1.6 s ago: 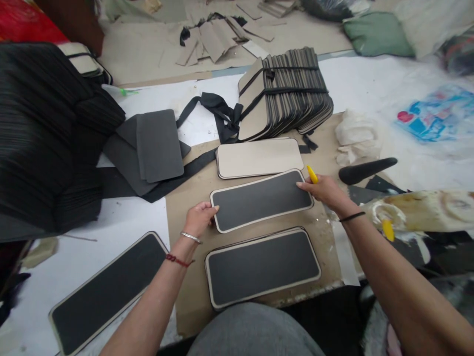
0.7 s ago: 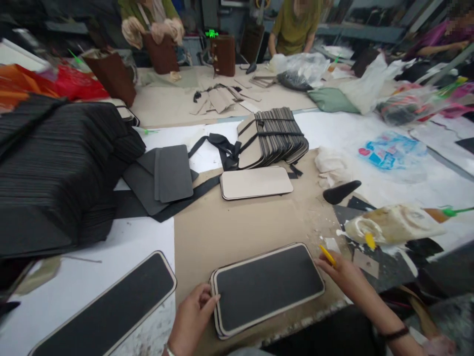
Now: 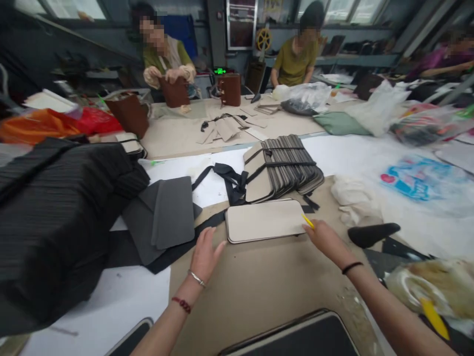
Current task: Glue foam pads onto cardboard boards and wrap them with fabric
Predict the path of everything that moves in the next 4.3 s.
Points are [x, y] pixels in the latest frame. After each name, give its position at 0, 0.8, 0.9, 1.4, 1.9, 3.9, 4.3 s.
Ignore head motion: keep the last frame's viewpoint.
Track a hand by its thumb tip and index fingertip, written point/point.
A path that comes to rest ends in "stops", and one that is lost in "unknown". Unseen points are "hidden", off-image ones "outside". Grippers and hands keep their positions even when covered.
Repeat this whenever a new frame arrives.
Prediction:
yellow-handled glue brush: [310, 224] [309, 225] [310, 233] [343, 240] [322, 264] [464, 303] outside
beige cardboard board: [266, 220] [263, 235] [265, 246] [267, 254] [266, 255] [279, 276] [279, 276]
left hand: [223, 240]/[217, 228] [234, 239]/[229, 239] [235, 247]/[230, 248] [241, 265]/[232, 273] [240, 272]/[240, 269] unknown
right hand: [306, 226]/[309, 229] [302, 228]/[308, 230] [304, 234]/[310, 237] [334, 228]/[333, 244] [313, 241]/[314, 261] [443, 291]/[444, 299] [469, 305]/[471, 307]

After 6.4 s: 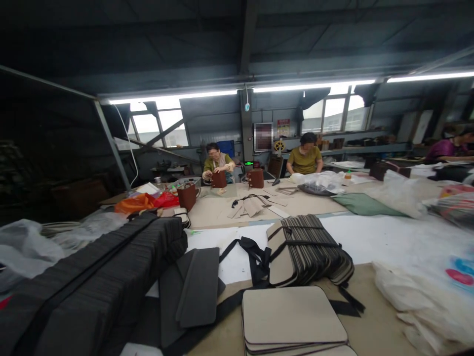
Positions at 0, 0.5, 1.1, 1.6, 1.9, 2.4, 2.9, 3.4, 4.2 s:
left hand: [254, 348]/[257, 342] outside outside outside outside outside stops

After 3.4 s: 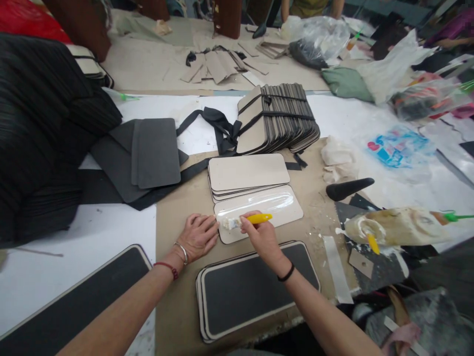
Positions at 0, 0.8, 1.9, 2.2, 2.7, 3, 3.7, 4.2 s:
yellow-handled glue brush: [248, 221] [252, 205] [321, 211] [275, 229] [268, 226] [275, 216] [242, 244] [248, 222]
right hand: [247, 216]/[246, 218] [248, 199]/[247, 203] [317, 207]/[314, 210] [267, 226]/[266, 228] [261, 222]/[259, 224] [271, 213]/[270, 215] [237, 245]/[232, 242] [246, 217]/[245, 219]

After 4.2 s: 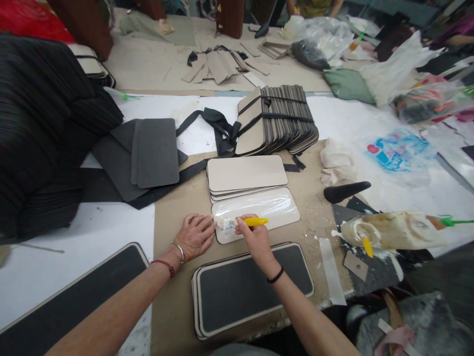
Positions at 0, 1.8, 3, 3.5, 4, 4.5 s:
yellow-handled glue brush: [244, 222] hidden [329, 212] [325, 221] [294, 202] [295, 202]
black foam pad: hidden hidden [219, 198] [266, 233] [255, 214] [254, 216]
left hand: [211, 234]/[217, 227] [200, 217]/[202, 207] unknown

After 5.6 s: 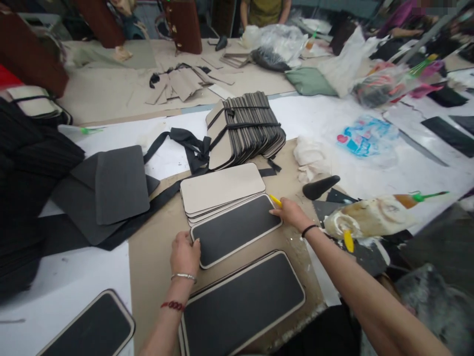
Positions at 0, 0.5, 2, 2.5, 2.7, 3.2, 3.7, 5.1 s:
yellow-handled glue brush: [279, 204] [277, 204] [277, 210] [275, 209] [274, 208] [274, 209] [274, 209] [312, 275]
beige cardboard board: [236, 230] [237, 233] [224, 237] [217, 239] [215, 241] [217, 238] [227, 238] outside
black foam pad: [236, 230] [235, 230] [229, 235] [232, 231] [232, 231] [232, 231] [229, 233] [252, 312]
left hand: [195, 240]/[189, 235] [195, 239]/[190, 243] [190, 243]/[182, 250] [188, 248]/[185, 250] [187, 248]/[185, 250] [183, 241]/[183, 249] [190, 246]/[184, 251] [191, 344]/[183, 347]
right hand: [271, 212]/[278, 207] [270, 211]/[277, 208] [267, 218]/[272, 219] [266, 217]/[272, 220] [266, 217]/[273, 220] [266, 217]/[272, 220] [266, 218]/[271, 218] [297, 282]/[304, 282]

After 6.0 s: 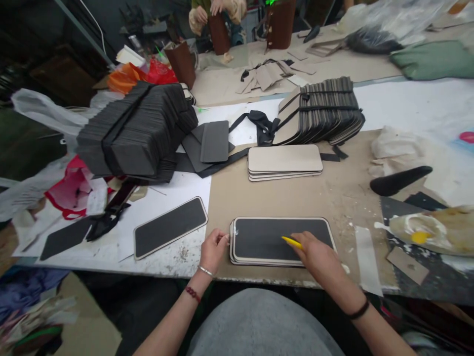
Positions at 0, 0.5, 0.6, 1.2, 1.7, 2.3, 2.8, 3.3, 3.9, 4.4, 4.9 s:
yellow-handled glue brush: [298, 245] [286, 251] [286, 250] [285, 251] [287, 250] [337, 240] [337, 232] [315, 173] [325, 170] [320, 169] [325, 167]
beige cardboard board: [283, 240] [279, 239] [279, 238] [276, 238] [276, 238] [276, 239] [277, 238] [288, 223] stops
black foam pad: [283, 239] [279, 238] [279, 237] [276, 237] [276, 237] [276, 239] [277, 238] [288, 223] stops
left hand: [229, 235]/[227, 238] [230, 236]/[236, 225] [231, 237]/[236, 225] [226, 251]/[235, 242] [236, 256]/[240, 256] [233, 247]/[230, 252] [229, 225]/[228, 229] [269, 169]/[264, 160] [248, 168]/[248, 166] [256, 165]/[254, 167] [257, 164]/[253, 163]
right hand: [297, 244]/[292, 237] [280, 246]/[272, 229] [280, 245]/[272, 229] [281, 244]/[271, 229] [279, 242]/[271, 229] [332, 241]/[329, 232] [333, 231]/[330, 231] [312, 170]/[308, 164] [320, 168]/[318, 168] [320, 167]/[322, 166] [320, 166]/[327, 166]

